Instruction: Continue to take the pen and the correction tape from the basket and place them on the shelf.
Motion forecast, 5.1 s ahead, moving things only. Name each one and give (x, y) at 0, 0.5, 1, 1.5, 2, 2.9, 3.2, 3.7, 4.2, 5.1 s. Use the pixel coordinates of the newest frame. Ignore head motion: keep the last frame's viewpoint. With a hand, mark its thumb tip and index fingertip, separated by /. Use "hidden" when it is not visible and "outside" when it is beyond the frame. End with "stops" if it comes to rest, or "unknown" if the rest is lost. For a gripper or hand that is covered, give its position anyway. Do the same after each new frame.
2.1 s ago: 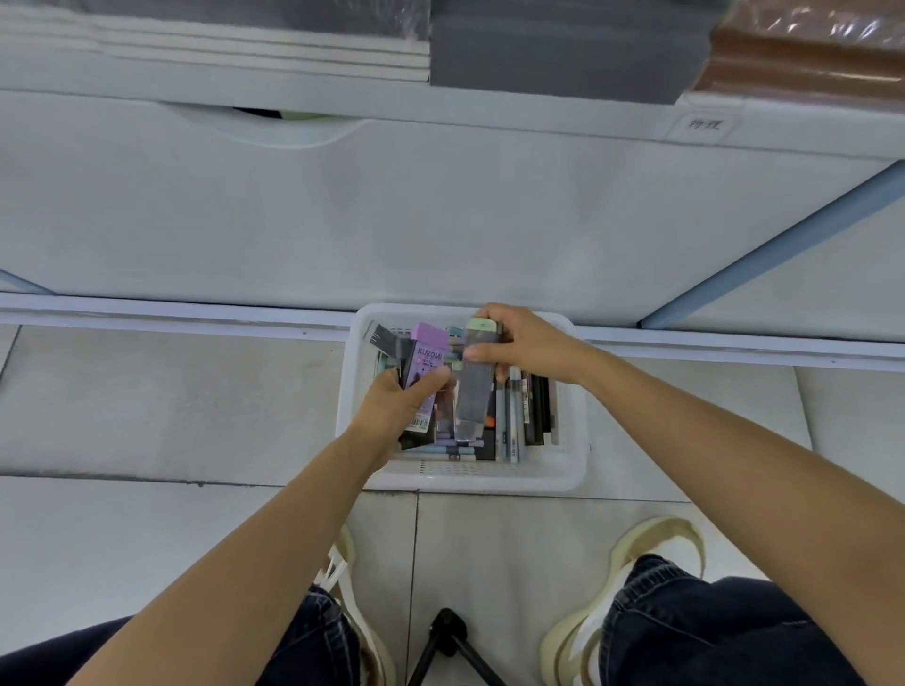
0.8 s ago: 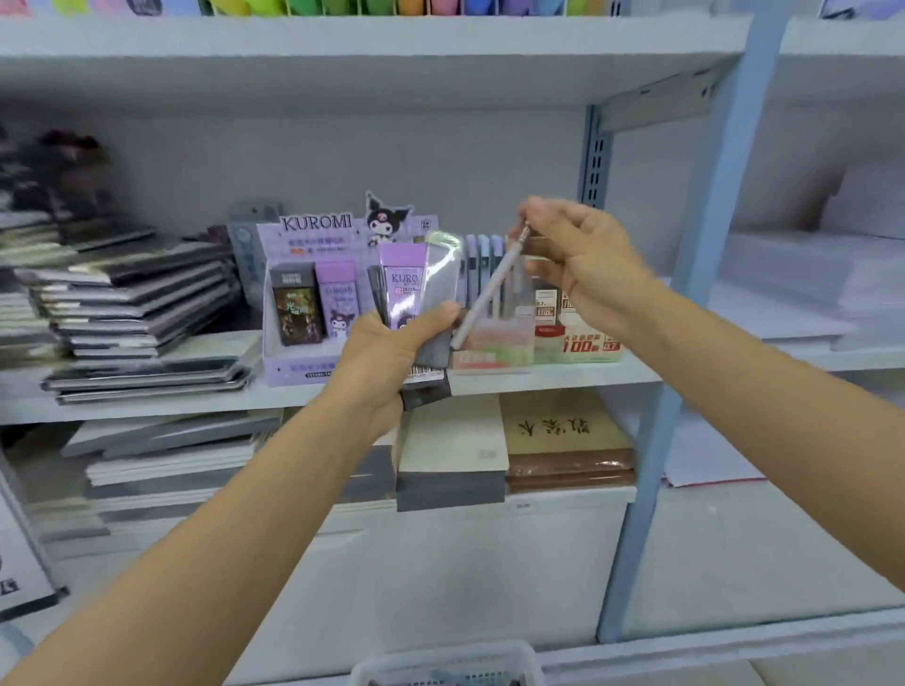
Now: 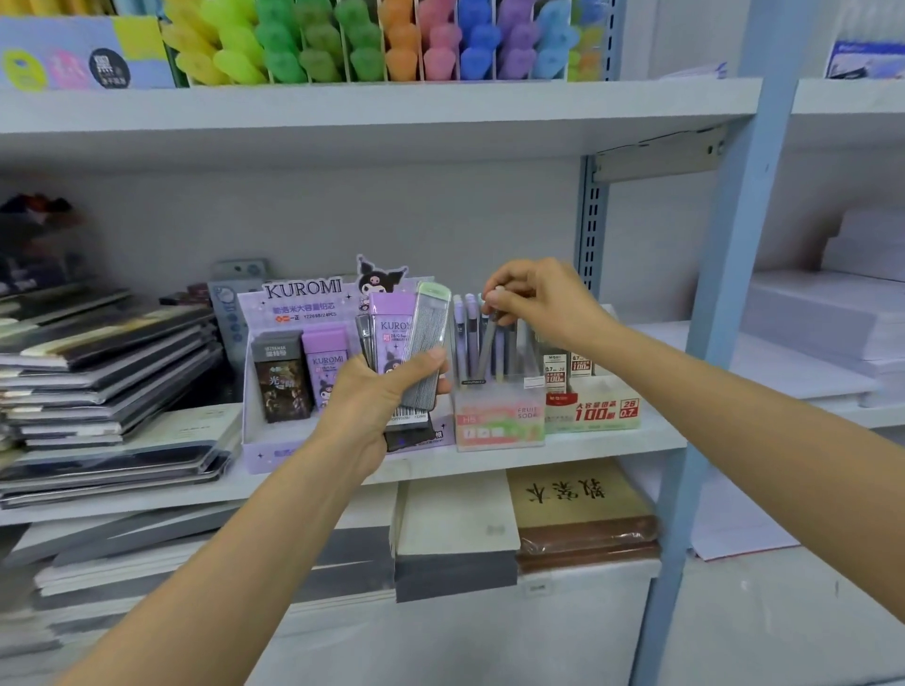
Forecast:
green-capped lead refill case: (426, 347) (435, 352) (481, 347) (538, 319) (610, 317) (585, 358) (585, 365) stops
purple Kuromi refill case: (394, 347) (405, 358) (440, 369) (481, 358) (506, 363) (517, 375) (532, 373) (456, 312) (336, 353) (325, 373)
black refill case with purple artwork: (373, 354) (383, 358) (414, 376) (445, 365) (469, 370) (480, 382) (495, 381) (380, 394) (233, 436) (244, 424)
left hand: (443, 352)/(432, 348) (450, 364)/(443, 355) (471, 343)/(484, 363) (493, 345)/(496, 345) (509, 336)/(516, 346) (530, 372)/(527, 363) (538, 344)/(544, 355) (366, 351)/(407, 352) (253, 396)/(258, 388) (245, 413)/(240, 381)
right hand: (489, 296)/(485, 297) (471, 303)/(471, 306) (488, 283)/(478, 293) (548, 283)/(539, 264) (620, 285)/(618, 270) (584, 325)/(581, 307) (545, 325)/(534, 311) (487, 272)/(481, 275) (337, 311)/(341, 305) (325, 345)/(315, 316)

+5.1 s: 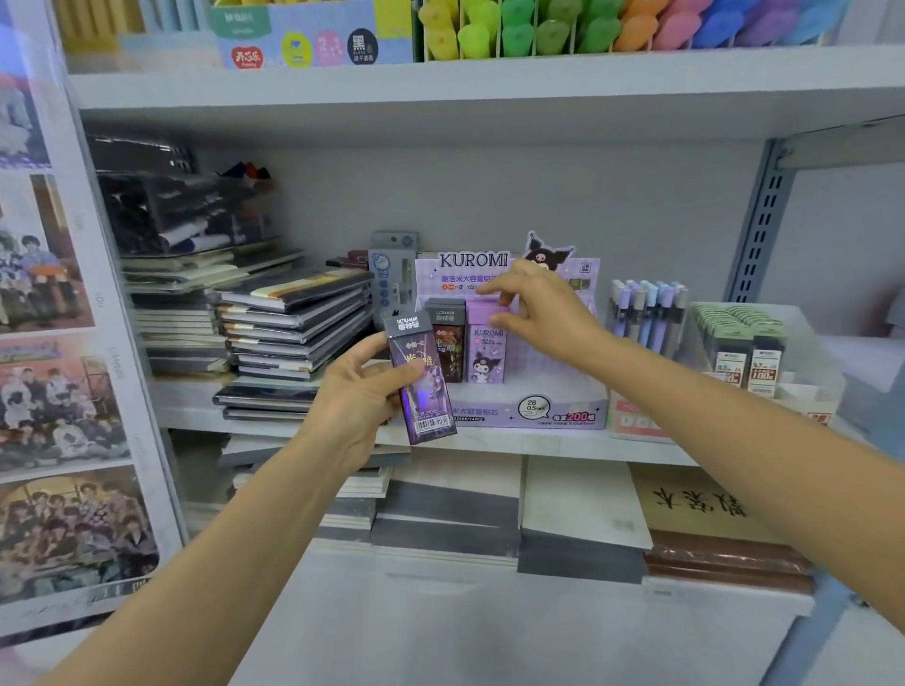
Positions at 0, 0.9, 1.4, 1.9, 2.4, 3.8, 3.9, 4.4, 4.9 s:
black refill case with purple artwork: (420, 378) (447, 340) stops
left hand: (425, 367)/(418, 339) (425, 447)/(428, 390) (431, 445)/(436, 381) (434, 451)/(434, 383) (434, 580)/(455, 556) outside outside outside outside
right hand: (488, 315)/(478, 287) (447, 315)/(440, 298) (454, 310)/(435, 287) (449, 337)/(440, 309) (453, 498)/(435, 483) outside outside outside outside

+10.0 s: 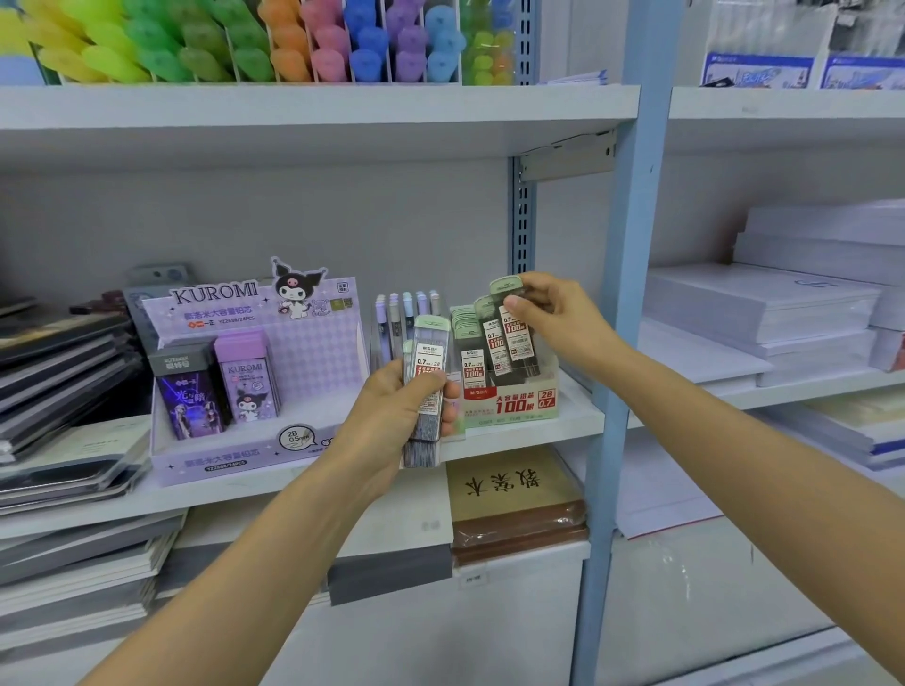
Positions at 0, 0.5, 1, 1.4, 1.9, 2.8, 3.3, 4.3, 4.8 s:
green-capped lead refill case: (515, 327) (515, 330) (505, 355) (512, 363) hidden hidden hidden hidden hidden
green-capped lead refill case: (428, 378) (426, 380) (446, 380) (489, 357) (521, 330) (510, 365) stops
green-capped lead refill case: (420, 403) (417, 406) (425, 406) (456, 405) (441, 388) (495, 388) (568, 386) (538, 315) (532, 338)
left hand: (445, 370)/(448, 369) (443, 374)/(446, 369) (461, 378)/(460, 367) (477, 366)/(483, 357) (452, 365)/(458, 354) (505, 367)/(495, 360) (518, 440)/(513, 367) (506, 375)/(507, 305) (504, 381)/(506, 305)
right hand: (509, 299)/(497, 292) (518, 315)/(514, 301) (505, 333)/(499, 312) (501, 323)/(489, 313) (530, 298)/(521, 286) (538, 314)/(524, 289) (569, 340)/(562, 348) (538, 285)/(531, 282) (532, 306)/(525, 300)

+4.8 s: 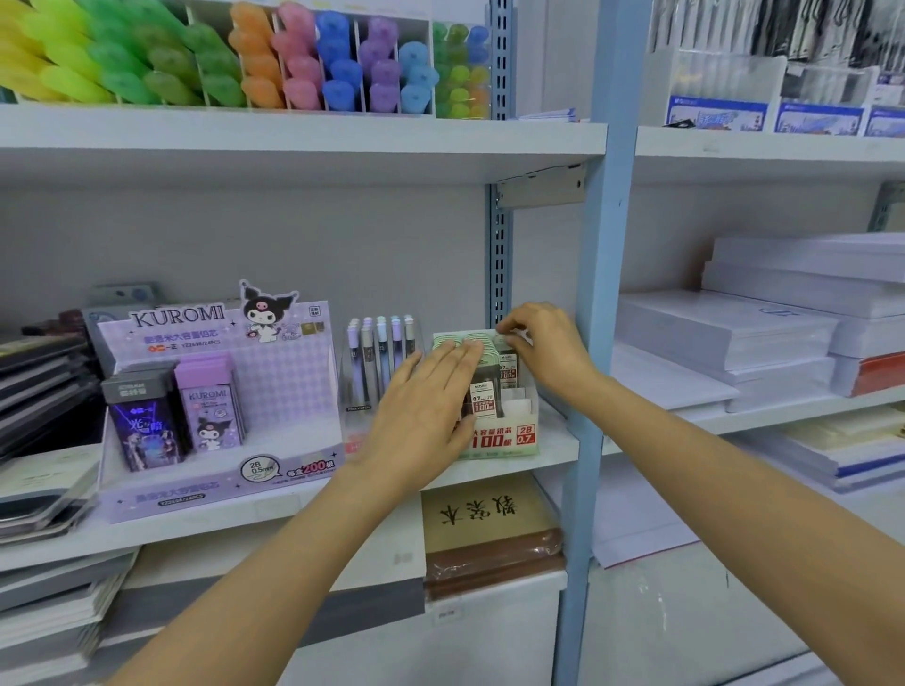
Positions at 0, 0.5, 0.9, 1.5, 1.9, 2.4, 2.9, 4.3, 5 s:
green-capped lead refill case: (506, 364) (499, 397) hidden hidden hidden hidden hidden hidden hidden
green-capped lead refill case: hidden hidden outside outside outside outside outside outside (535, 346)
black refill case with orange artwork: hidden hidden outside outside outside outside outside outside (430, 443)
clear refill case with purple cap: hidden hidden hidden hidden hidden outside outside outside (395, 469)
left hand: (478, 408)/(480, 332) (361, 590)/(377, 556) outside outside outside outside outside outside (437, 440)/(436, 430)
right hand: (507, 331)/(500, 325) (406, 493)/(390, 494) outside outside outside outside outside outside/(308, 675) (540, 308)/(533, 296)

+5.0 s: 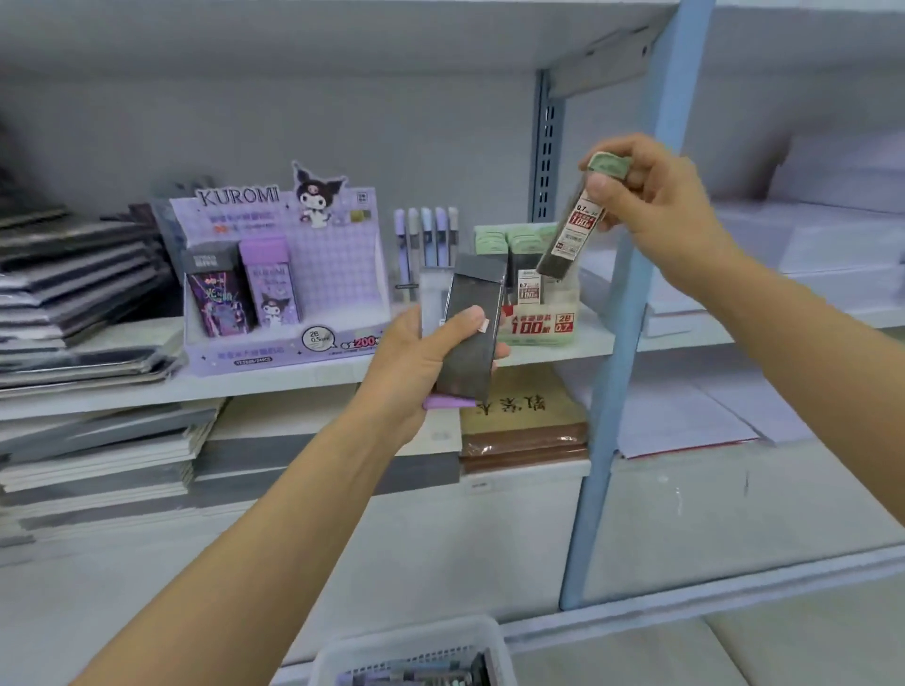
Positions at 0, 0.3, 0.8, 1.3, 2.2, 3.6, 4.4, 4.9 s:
green-capped lead refill case: (581, 218) (587, 193) (553, 229) (547, 251) hidden hidden hidden hidden
black refill case with orange artwork: (471, 327) (480, 287) (472, 278) (470, 282) (335, 272) (210, 288) (203, 294) (185, 270)
clear refill case with purple cap: (440, 337) (448, 297) (439, 285) (438, 288) (289, 300) (109, 354) (125, 353) (198, 303)
left hand: (481, 308)/(478, 306) (490, 265)/(480, 266) (478, 257)/(472, 256) (479, 263)/(469, 261) (323, 255)/(331, 269) (127, 330)/(134, 319) (149, 334)/(152, 316) (172, 315)/(178, 310)
right hand: (589, 185)/(584, 170) (591, 173)/(581, 164) (548, 220)/(542, 214) (540, 236)/(538, 220) (365, 243)/(340, 198) (192, 260)/(202, 259) (194, 247)/(201, 248) (238, 255)/(225, 238)

